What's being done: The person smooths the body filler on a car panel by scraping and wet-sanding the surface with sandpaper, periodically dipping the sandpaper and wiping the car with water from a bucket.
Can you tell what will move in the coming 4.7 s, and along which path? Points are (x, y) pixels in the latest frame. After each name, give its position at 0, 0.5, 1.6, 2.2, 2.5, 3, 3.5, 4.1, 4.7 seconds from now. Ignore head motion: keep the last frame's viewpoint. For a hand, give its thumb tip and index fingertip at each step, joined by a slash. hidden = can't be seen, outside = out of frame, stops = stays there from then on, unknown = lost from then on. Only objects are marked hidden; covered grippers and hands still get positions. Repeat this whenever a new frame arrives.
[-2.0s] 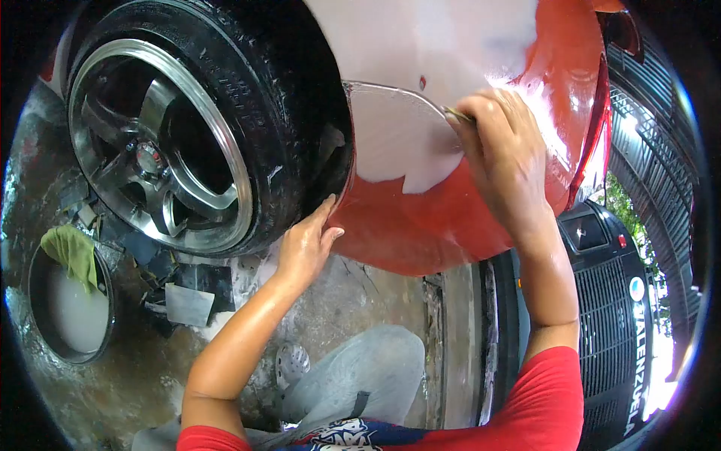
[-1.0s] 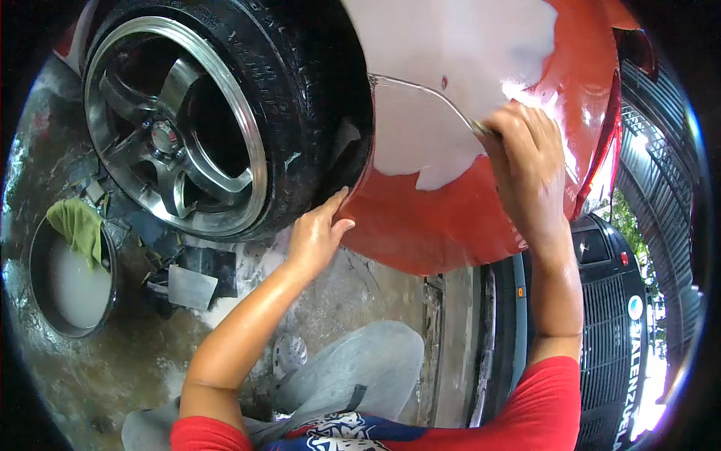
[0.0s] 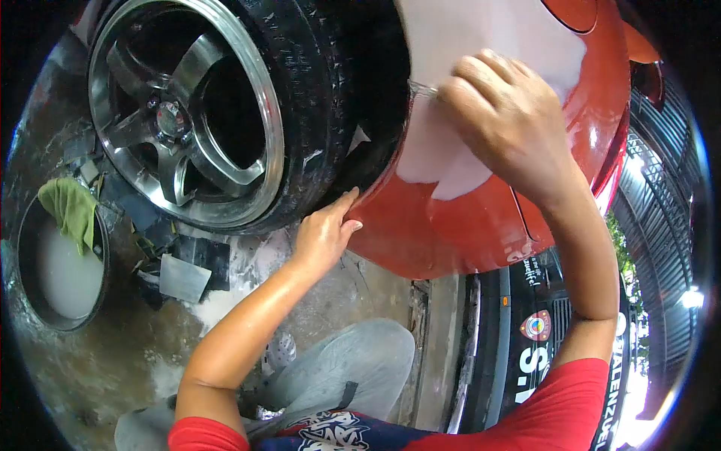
small folded sandpaper: (437, 92) (453, 101) (483, 119) (515, 187) (510, 146) (495, 138) (503, 156) (498, 148) (510, 174)
right hand: (448, 107)/(451, 96) (470, 118)/(474, 110) (486, 120)/(493, 116) (514, 186)/(520, 186) (508, 148)/(518, 149) (497, 144)/(504, 143) (501, 151)/(508, 151) (499, 154)/(506, 152) (507, 171)/(515, 174)

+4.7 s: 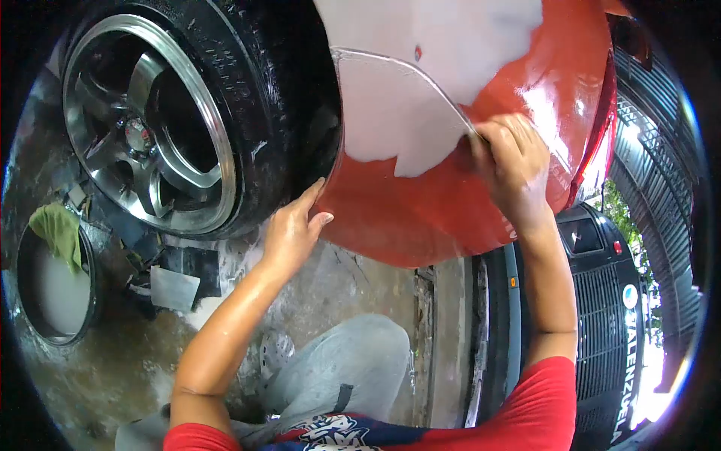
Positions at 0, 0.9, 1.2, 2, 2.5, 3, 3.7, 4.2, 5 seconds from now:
small folded sandpaper: (478, 134) (426, 75) (430, 77) (333, 49) (320, 46) (411, 70) (476, 151) hidden hidden
left hand: (330, 216)/(322, 181) (328, 216)/(320, 180) (327, 216)/(320, 179) (324, 216)/(317, 181) (323, 214)/(316, 180) (325, 218)/(317, 184) (328, 220)/(314, 185) (230, 222)/(212, 211) (77, 291)/(74, 293)
right hand: (475, 133)/(483, 133) (445, 88)/(448, 82) (441, 92)/(444, 80) (370, 62)/(361, 47) (357, 58)/(351, 45) (421, 80)/(415, 66) (480, 165)/(486, 167) (285, 332)/(285, 321) (268, 348)/(262, 336)

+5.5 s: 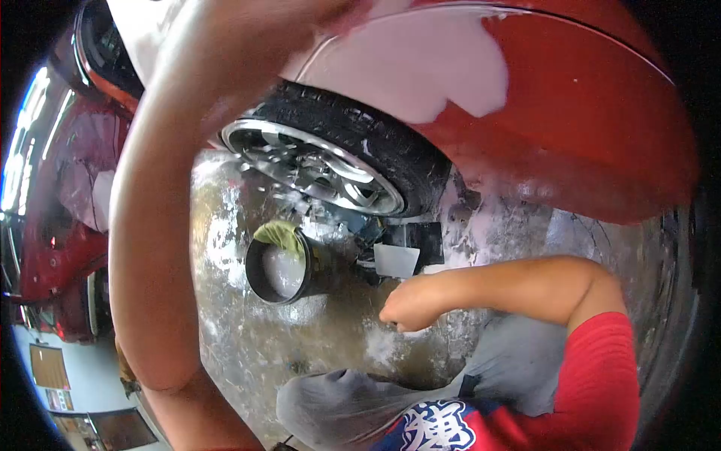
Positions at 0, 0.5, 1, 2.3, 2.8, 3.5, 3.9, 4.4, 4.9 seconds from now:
long dark sanding strip: hidden hidden hidden hidden hidden hidden hidden (449, 277) (435, 264)
left hand: outside/(336, 12) (572, 87)/(605, 34) (377, 92)/(341, 13) (331, 116)/(297, 78) (346, 132)/(321, 87) (319, 107)/(297, 76) (337, 107)/(310, 73) (335, 191)/(345, 181) (430, 264)/(436, 251)
right hand: (406, 324)/(404, 317) (390, 330)/(388, 322) (405, 324)/(399, 319) (447, 281)/(449, 280) (457, 272)/(459, 271) (466, 271)/(467, 268) (465, 272)/(465, 269) (430, 270)/(434, 264) (424, 243)/(426, 243)

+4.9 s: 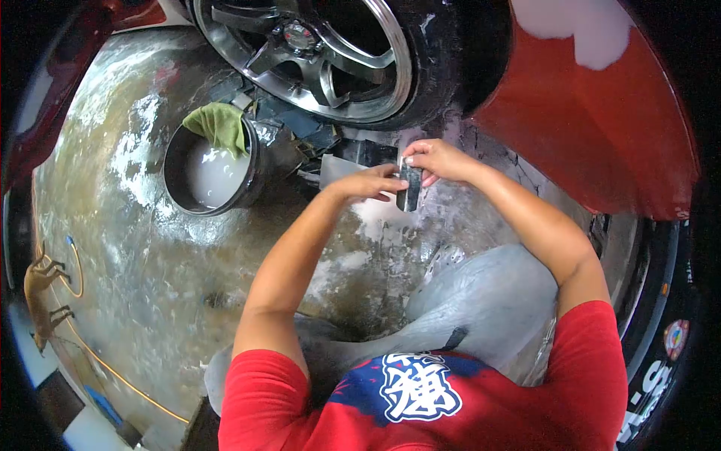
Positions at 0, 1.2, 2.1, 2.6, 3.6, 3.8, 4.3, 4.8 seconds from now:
long dark sanding strip: (409, 186) (406, 179) (455, 65) hidden hidden hidden (403, 195) (394, 181)
left hand: (409, 184)/(406, 174) (402, 178)/(399, 163) (400, 78)/(402, 62) outside unknown
right hand: (406, 159)/(403, 161) (426, 163)/(409, 141) (487, 97)/(481, 73) unknown

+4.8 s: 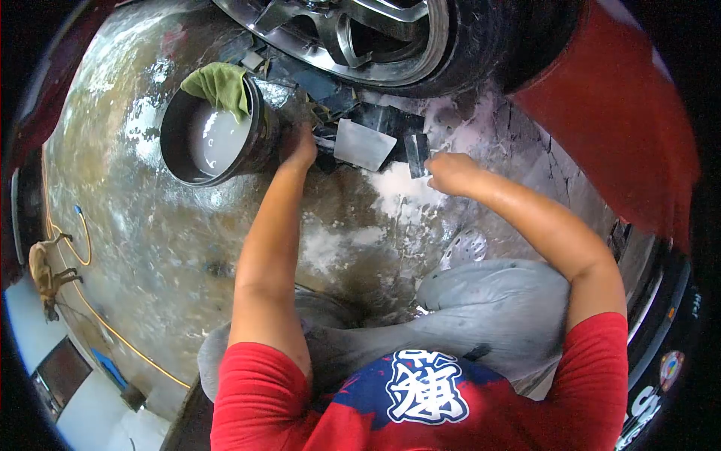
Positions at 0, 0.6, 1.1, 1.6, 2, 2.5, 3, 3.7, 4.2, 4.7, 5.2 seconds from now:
light gray rectangular sheet: (364, 145) (364, 145) (382, 154) (426, 145) (422, 144) (397, 143) stops
yellow-backed sandpaper sheet: hidden hidden hidden (346, 201) (347, 193) (352, 160) (354, 147) hidden hidden hidden hidden
left hand: (308, 135)/(302, 124) (325, 145)/(324, 139) (317, 106)/(325, 104) (329, 187)/(340, 188) (332, 178)/(338, 180) (329, 150)/(333, 143) (338, 130)/(344, 125) (241, 152)/(240, 153) (253, 154)/(251, 154) (242, 153)/(240, 150) (242, 133)/(239, 125)
right hand: (436, 180)/(435, 172) (417, 147)/(412, 139) (374, 154)/(378, 126) (418, 121)/(416, 119) (413, 113)/(415, 116) (391, 119)/(401, 119) (354, 143)/(355, 138) (217, 186)/(206, 171) (212, 116)/(205, 108) (215, 114)/(209, 103) (210, 108)/(210, 105)

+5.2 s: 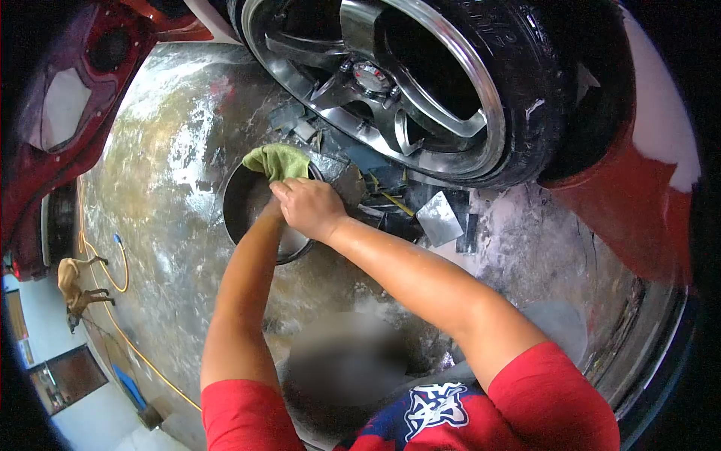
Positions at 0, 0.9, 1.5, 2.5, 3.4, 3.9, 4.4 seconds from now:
bunch of dark sandpaper pieces: hidden hidden (260, 209) (400, 198) (401, 249) (396, 253) (396, 253)
dark rectangular sandpaper piece: hidden hidden hidden hidden hidden (379, 179) (287, 188)
left hand: (298, 205)/(294, 196) (282, 229)/(285, 219) (247, 200)/(250, 190) (392, 209)/(394, 180) (382, 243)/(373, 235) (366, 174)/(374, 179) (276, 160)/(284, 166)
right hand: (280, 197)/(279, 193) (284, 196)/(280, 190) (311, 194)/(308, 179) (404, 207)/(399, 195) (395, 186)/(395, 186) (421, 202)/(421, 200) (401, 202)/(399, 211)

